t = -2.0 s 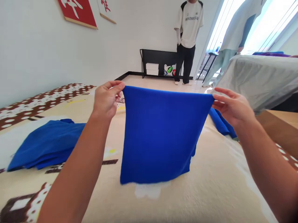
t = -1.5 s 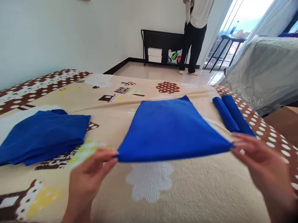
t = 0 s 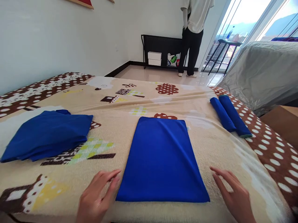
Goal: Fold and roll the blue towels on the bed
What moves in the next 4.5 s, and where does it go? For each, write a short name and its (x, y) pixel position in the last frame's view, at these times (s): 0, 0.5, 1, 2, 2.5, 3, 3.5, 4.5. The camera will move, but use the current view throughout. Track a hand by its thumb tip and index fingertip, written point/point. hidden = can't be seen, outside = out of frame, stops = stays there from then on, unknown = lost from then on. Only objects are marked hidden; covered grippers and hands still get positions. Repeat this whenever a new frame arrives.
blue towel: (163, 158) (162, 159) (162, 158) (164, 150) (163, 150) (163, 150) (163, 147) (165, 148)
left hand: (119, 180)/(123, 171) (143, 119)/(141, 118) (143, 117)/(140, 117) (147, 111)/(145, 112) (143, 111)/(141, 112) (159, 121)/(158, 114) (163, 150)/(167, 137) (131, 186)/(140, 170)
right hand: (213, 178)/(209, 170) (179, 125)/(179, 120) (183, 120)/(184, 120) (182, 113)/(184, 114) (182, 114)/(183, 116) (171, 120)/(172, 114) (165, 149)/(163, 136) (206, 192)/(197, 177)

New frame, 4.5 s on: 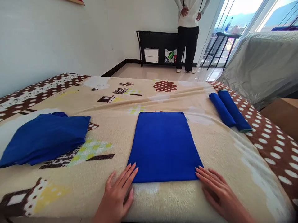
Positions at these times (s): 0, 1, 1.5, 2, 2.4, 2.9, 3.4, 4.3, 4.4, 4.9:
left hand: (131, 185)/(139, 169) (123, 175)/(123, 173) (124, 173)/(129, 170) (138, 171)/(139, 171) (158, 186)/(167, 174) (142, 187)/(152, 175) (124, 176)/(131, 170) (148, 181)/(155, 175) (156, 185)/(164, 176) (151, 184)/(160, 170)
right hand: (206, 187)/(196, 173) (208, 174)/(203, 169) (205, 173)/(198, 169) (188, 172)/(185, 166) (186, 179)/(178, 169) (184, 189)/(179, 170) (202, 171)/(196, 165) (181, 183)/(173, 173) (172, 185)/(164, 172) (180, 182)/(176, 167)

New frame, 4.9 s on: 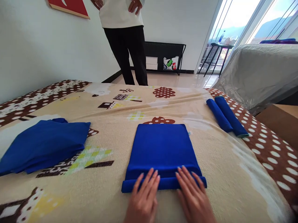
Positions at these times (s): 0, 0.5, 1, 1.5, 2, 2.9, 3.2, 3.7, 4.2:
blue towel: (163, 157) (163, 159) (162, 154) (162, 158) (162, 158) (161, 164) (161, 163) (162, 163) (161, 157)
left hand: (151, 193)/(160, 177) (123, 190)/(131, 177) (125, 183)/(133, 175) (154, 187)/(160, 177) (131, 184)/(139, 171) (126, 187)/(134, 178) (135, 186)/(144, 174) (126, 193)/(135, 179) (126, 174)/(134, 164)
right hand: (180, 190)/(176, 174) (204, 189)/(201, 172) (200, 180)/(192, 175) (176, 185)/(168, 175) (191, 178)/(188, 165) (200, 181)/(190, 173) (190, 185)/(179, 169) (200, 188)/(195, 172) (198, 171)/(189, 162)

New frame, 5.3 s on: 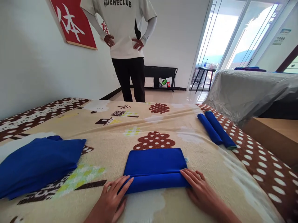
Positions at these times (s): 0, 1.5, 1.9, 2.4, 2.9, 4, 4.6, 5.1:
blue towel: (156, 171) (156, 172) (156, 160) (156, 160) (157, 156) (163, 212) (191, 193) (222, 182)
left hand: (121, 193)/(134, 179) (124, 186)/(135, 173) (144, 162)/(151, 152) (144, 170)/(145, 154) (138, 163)/(139, 154) (120, 221)/(124, 201) (143, 220)/(148, 200) outside/(192, 199)
right hand: (191, 187)/(180, 172) (189, 181)/(180, 169) (171, 158)/(164, 151) (173, 167)/(171, 153) (177, 159)/(178, 151) (204, 209)/(199, 191) (227, 184)/(221, 167) (242, 168)/(226, 145)

